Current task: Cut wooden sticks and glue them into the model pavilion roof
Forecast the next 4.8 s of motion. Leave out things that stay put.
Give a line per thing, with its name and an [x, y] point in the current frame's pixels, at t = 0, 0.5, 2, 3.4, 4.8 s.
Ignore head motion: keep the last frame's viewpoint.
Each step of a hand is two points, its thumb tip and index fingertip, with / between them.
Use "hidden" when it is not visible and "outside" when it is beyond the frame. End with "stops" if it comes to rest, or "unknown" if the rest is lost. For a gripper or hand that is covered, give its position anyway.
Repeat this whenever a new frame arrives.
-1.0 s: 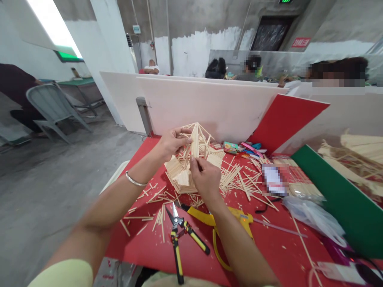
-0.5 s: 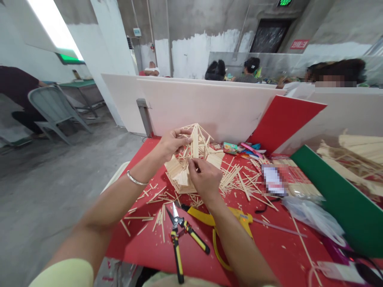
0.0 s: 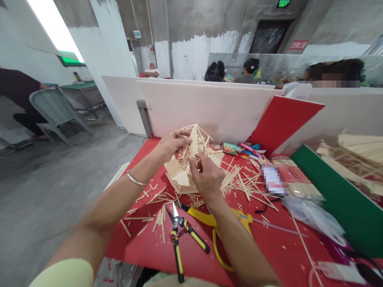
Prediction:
black and yellow cutting snips: [181, 229] [181, 229] [181, 229] [175, 231] [177, 240]
short wooden stick: [191, 150] [191, 149] [186, 149] [160, 221] [158, 229]
left hand: [194, 141]/[190, 136] [193, 140]/[191, 136] [187, 140]/[184, 137] [164, 226]/[166, 222] [162, 229]/[167, 226]
right hand: [192, 161]/[196, 155] [192, 161]/[195, 153] [189, 165]/[187, 158] [170, 261]/[182, 223] [187, 269]/[181, 226]

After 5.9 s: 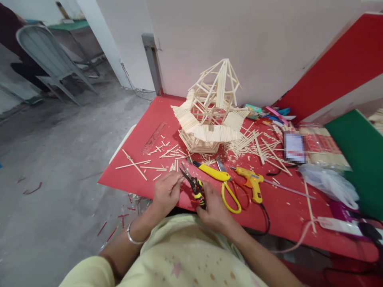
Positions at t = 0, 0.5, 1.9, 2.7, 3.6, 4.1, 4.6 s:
short wooden stick: [178, 180] [179, 186] [190, 160] [217, 94] stops
left hand: [184, 180]/[187, 184] [184, 184]/[185, 188] [192, 155]/[191, 156] [224, 80]/[218, 72] [225, 79]/[218, 75] stops
right hand: [200, 203]/[196, 186] [205, 207]/[198, 185] [194, 177]/[189, 180] [217, 105]/[216, 117] [218, 105]/[223, 110] stops

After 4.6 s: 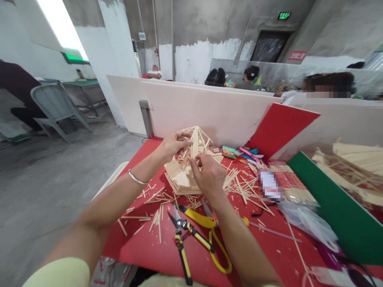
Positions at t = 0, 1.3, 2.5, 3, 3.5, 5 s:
yellow hot glue gun: [245, 222] [237, 221] [268, 151] [241, 131] [238, 132] [235, 130]
short wooden stick: [191, 151] [164, 189] hidden hidden hidden hidden
left hand: [195, 141]/[191, 138] [166, 194]/[169, 192] [187, 188]/[191, 193] [192, 182]/[197, 186] [192, 182]/[196, 184] [193, 181]/[196, 183]
right hand: [192, 160]/[196, 160] [223, 240]/[222, 228] [223, 167]/[234, 167] [205, 151]/[220, 149] [204, 152]/[218, 147] [203, 151]/[216, 146]

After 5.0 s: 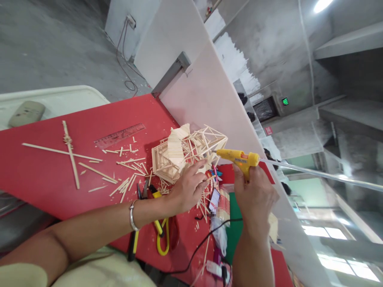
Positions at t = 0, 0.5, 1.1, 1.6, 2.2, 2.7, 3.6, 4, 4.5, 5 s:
yellow hot glue gun: [242, 159] [241, 160] [242, 158] [239, 161] [239, 162] [247, 170] [240, 197] [242, 189] [243, 177] [244, 176]
short wooden stick: hidden hidden hidden hidden hidden hidden [215, 169] [219, 170] [215, 161] [215, 173]
left hand: [204, 183]/[206, 186] [205, 182]/[206, 186] [205, 183]/[207, 187] [206, 182]/[207, 186] [207, 181]/[208, 185] [210, 179]/[208, 182] [218, 171]/[210, 166] [221, 169]/[211, 167] [216, 163]/[207, 165] [219, 176]/[211, 172]
right hand: [236, 168]/[245, 171] [235, 169]/[245, 171] [237, 167]/[248, 165] [234, 170]/[244, 169] [235, 170]/[243, 171] [243, 178]/[249, 178] [236, 205]/[235, 202] [240, 196]/[237, 193] [240, 184]/[237, 181] [241, 183]/[238, 180]

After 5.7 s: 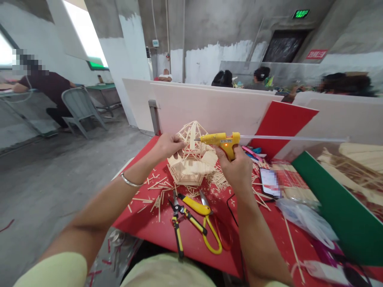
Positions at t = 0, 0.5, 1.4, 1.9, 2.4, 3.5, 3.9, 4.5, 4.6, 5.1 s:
yellow hot glue gun: [224, 141] [213, 133] [200, 124] [196, 123] [197, 127] [222, 146] [256, 195] [237, 215] [232, 212] [241, 210]
short wooden stick: [187, 143] [190, 152] [188, 148] [186, 147] [186, 145] [188, 147] [186, 145] [186, 145] [187, 144] [189, 141]
left hand: [187, 145]/[183, 152] [191, 152]/[188, 159] [186, 151]/[186, 157] stops
right hand: [218, 149]/[225, 150] [212, 142]/[221, 138] [208, 134]/[213, 128] [208, 132]/[212, 128] [207, 136]/[212, 131] [222, 154]/[232, 152] [242, 204]/[254, 209] [240, 225]/[244, 220] [232, 210]/[233, 202] [191, 149]/[192, 142]

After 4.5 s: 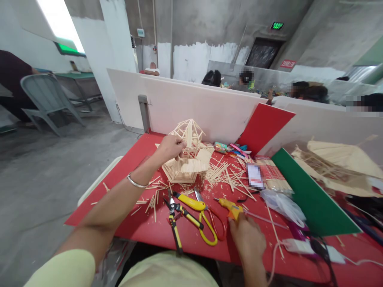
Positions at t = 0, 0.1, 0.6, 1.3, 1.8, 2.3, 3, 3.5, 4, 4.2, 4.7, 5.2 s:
yellow hot glue gun: [232, 208] [230, 205] [239, 204] stops
left hand: [186, 145]/[183, 152] [186, 144]/[183, 151] [187, 142]/[183, 152] [188, 143]/[183, 152] [184, 144]/[183, 152] [184, 140]/[182, 147] [182, 138]/[186, 131] [183, 140]/[186, 131] [185, 141]/[187, 132] [185, 141]/[187, 133] [183, 143]/[186, 132] [183, 145]/[185, 133]
right hand: [234, 216]/[237, 211] [228, 204]/[228, 196] [190, 147]/[190, 141] [190, 147]/[190, 140] [186, 148]/[185, 137] [185, 147]/[186, 138] [185, 147]/[186, 137] [189, 149]/[191, 138] [189, 148]/[189, 139] stops

